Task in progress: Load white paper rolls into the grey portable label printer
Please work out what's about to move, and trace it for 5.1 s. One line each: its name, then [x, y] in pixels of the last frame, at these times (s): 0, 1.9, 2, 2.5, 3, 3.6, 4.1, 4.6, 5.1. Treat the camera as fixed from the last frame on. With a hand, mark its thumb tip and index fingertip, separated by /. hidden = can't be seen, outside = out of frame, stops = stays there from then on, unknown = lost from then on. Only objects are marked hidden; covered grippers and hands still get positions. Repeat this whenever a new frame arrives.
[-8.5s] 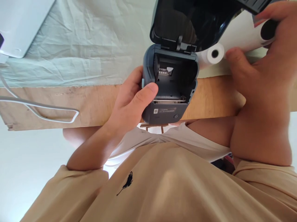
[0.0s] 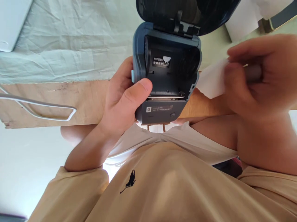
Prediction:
grey portable label printer: [166, 74] [167, 74] [167, 74] [167, 72] [167, 78] [165, 83] stops
white paper roll with narrow core: [244, 74] [229, 78] [223, 79] [219, 72] [184, 67] [172, 68] [173, 70] [171, 80] [170, 85]
left hand: [145, 82]/[156, 70] [170, 74]/[156, 72] [170, 74]/[157, 71] [167, 67]/[159, 73] [139, 85]/[158, 67] [145, 88]/[163, 69] [151, 86]/[163, 70] [148, 94]/[162, 71] [187, 55]/outside
right hand: [226, 70]/[218, 61] [201, 96]/[220, 73] [199, 92]/[221, 74] [210, 80]/[224, 75] [189, 55]/[186, 69] [178, 68]/[165, 63] [179, 84]/[172, 75] [188, 96]/[176, 79] unknown

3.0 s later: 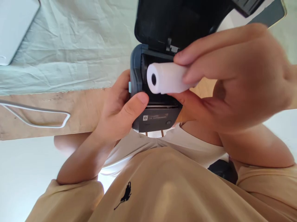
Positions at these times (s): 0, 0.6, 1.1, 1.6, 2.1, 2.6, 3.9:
grey portable label printer: [158, 88] [156, 92] [158, 93] [158, 95] [157, 93] [160, 92] [159, 89]
white paper roll with narrow core: [171, 78] [161, 79] [163, 80] [162, 89] [162, 94] [161, 115] [158, 117]
left hand: [131, 95]/[149, 77] [138, 97]/[154, 79] [143, 95]/[154, 80] [140, 103]/[154, 81] [172, 69]/[148, 6] [151, 114]/[142, 54] [114, 68]/[136, 96]
right hand: [174, 69]/[173, 80] [167, 79]/[156, 74] [169, 93]/[164, 84] [179, 104]/[166, 87] unknown

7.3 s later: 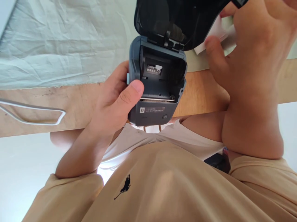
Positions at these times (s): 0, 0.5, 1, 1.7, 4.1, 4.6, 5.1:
grey portable label printer: [157, 81] [157, 81] [155, 80] [157, 80] [154, 88] [159, 85] [160, 83]
white paper roll with wide black core: [213, 34] [213, 34] [217, 52] [220, 67] [164, 86] [161, 88] [158, 111]

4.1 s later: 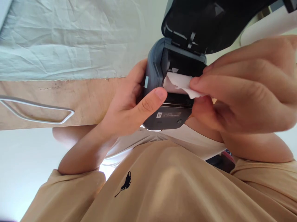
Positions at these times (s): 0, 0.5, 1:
grey portable label printer: [173, 85] [174, 83] [179, 80]
white paper roll with wide black core: [180, 83] [176, 86] [174, 110]
left hand: [166, 94]/[170, 64] [166, 108]/[155, 42] [176, 114]/[165, 39]

